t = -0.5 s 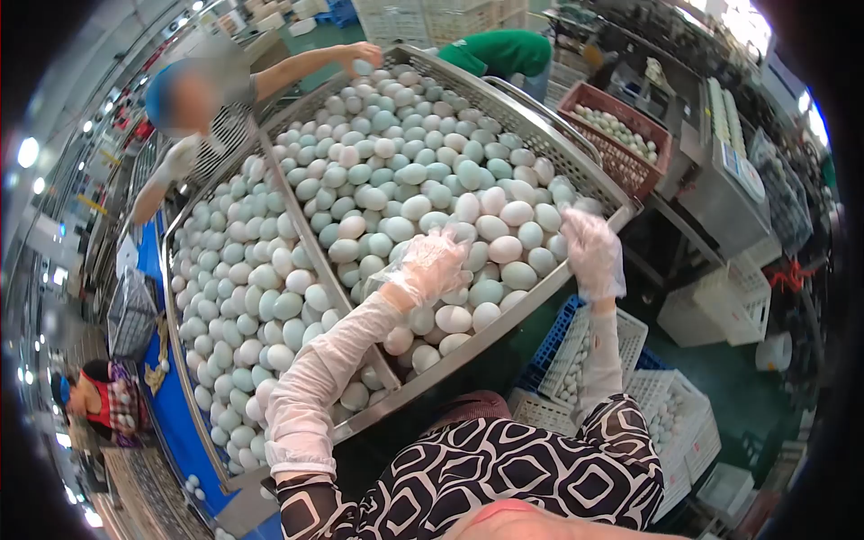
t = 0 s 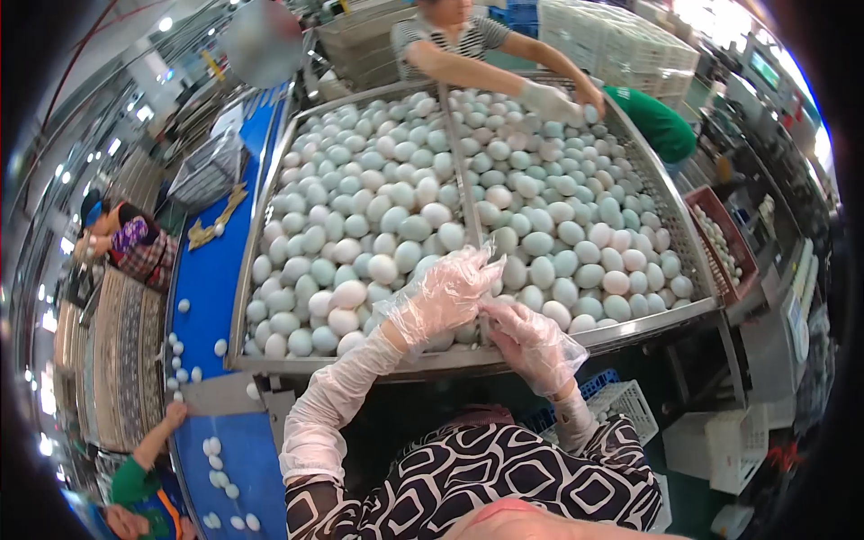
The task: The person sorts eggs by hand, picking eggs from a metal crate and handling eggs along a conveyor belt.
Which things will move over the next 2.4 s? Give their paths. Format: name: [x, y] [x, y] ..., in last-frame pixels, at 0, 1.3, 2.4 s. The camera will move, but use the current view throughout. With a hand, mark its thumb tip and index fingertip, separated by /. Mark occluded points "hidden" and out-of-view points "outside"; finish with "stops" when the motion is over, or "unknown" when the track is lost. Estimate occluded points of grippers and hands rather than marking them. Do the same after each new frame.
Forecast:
pale blue-green egg: hidden outside [258, 526]
pale blue-green egg: hidden [280, 521] [245, 500]
left hand: [487, 304]/[499, 264] outside [260, 518]/[248, 516]
right hand: [500, 331]/[490, 305] [289, 524]/[280, 520] [251, 507]/[240, 500]

